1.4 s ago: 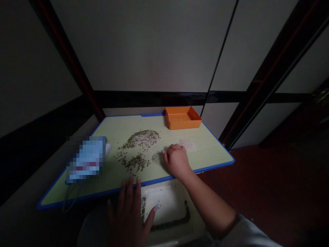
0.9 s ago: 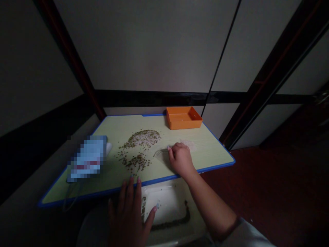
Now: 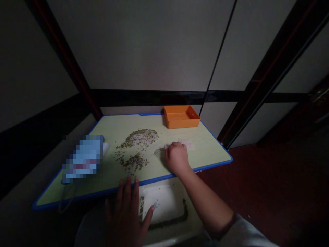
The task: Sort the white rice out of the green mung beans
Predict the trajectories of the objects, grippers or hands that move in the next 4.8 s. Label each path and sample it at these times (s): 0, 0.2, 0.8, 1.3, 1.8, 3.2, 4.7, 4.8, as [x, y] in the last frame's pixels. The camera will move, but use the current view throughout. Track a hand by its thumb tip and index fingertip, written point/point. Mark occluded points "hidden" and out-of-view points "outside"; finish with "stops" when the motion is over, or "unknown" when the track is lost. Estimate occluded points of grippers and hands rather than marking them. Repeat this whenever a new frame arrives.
clear plastic spoon: [160, 151] [165, 148] [162, 147] [159, 151] [172, 144] [151, 152] [146, 164] [146, 164]
right hand: [166, 148]/[168, 152] [171, 145]/[172, 150] [171, 144]/[170, 148] [165, 148]/[167, 150] [176, 144]/[177, 147] [155, 151]/[158, 153] [150, 162]/[154, 163] [150, 161]/[154, 162]

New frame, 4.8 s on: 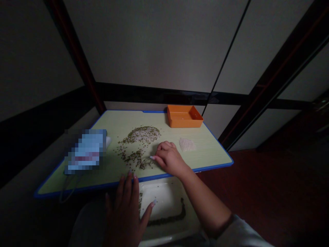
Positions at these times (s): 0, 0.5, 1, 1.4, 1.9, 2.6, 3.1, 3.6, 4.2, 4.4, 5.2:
clear plastic spoon: [147, 161] [154, 155] [160, 149] [164, 147] [164, 149] stops
right hand: [152, 158]/[156, 160] [160, 152]/[162, 155] [170, 145]/[170, 149] [172, 143]/[172, 146] [172, 145]/[171, 148] stops

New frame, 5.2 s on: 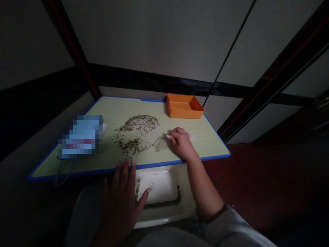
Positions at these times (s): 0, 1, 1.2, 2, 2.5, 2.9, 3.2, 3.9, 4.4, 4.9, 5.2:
clear plastic spoon: [161, 141] [161, 140] [161, 140] [155, 150] [155, 153] [154, 152] [154, 152] [154, 148] [160, 141] stops
right hand: [167, 137]/[168, 140] [168, 136]/[169, 139] [168, 136]/[168, 139] [161, 145]/[164, 149] [160, 148]/[164, 152] [160, 148]/[163, 153] [160, 148]/[163, 152] [162, 143]/[167, 149] [168, 137]/[170, 145] stops

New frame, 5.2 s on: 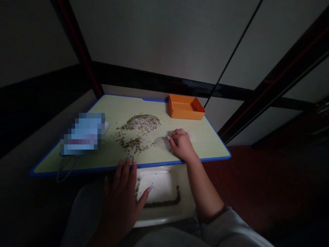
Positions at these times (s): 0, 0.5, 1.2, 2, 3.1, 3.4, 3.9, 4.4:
clear plastic spoon: [160, 141] [162, 140] [163, 140] [176, 133] [184, 133] [174, 131] [159, 135] [148, 144]
right hand: [168, 138]/[170, 144] [169, 138]/[171, 143] [171, 138]/[172, 144] [180, 132]/[180, 138] [190, 132]/[190, 135] [180, 131]/[181, 134] [162, 135]/[166, 138] [154, 143]/[157, 143]

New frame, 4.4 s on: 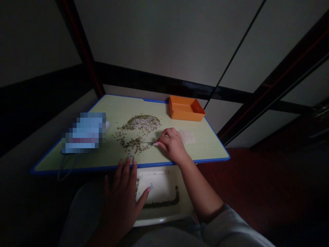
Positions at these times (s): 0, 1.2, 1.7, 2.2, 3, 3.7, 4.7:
clear plastic spoon: [148, 144] [165, 141] [164, 141] [164, 141] [161, 140] [163, 144] [163, 144]
right hand: [155, 144]/[157, 144] [175, 135]/[173, 139] [172, 136]/[172, 140] [173, 136]/[172, 139] [169, 136]/[170, 139] [171, 138]/[171, 142] [170, 139]/[171, 143]

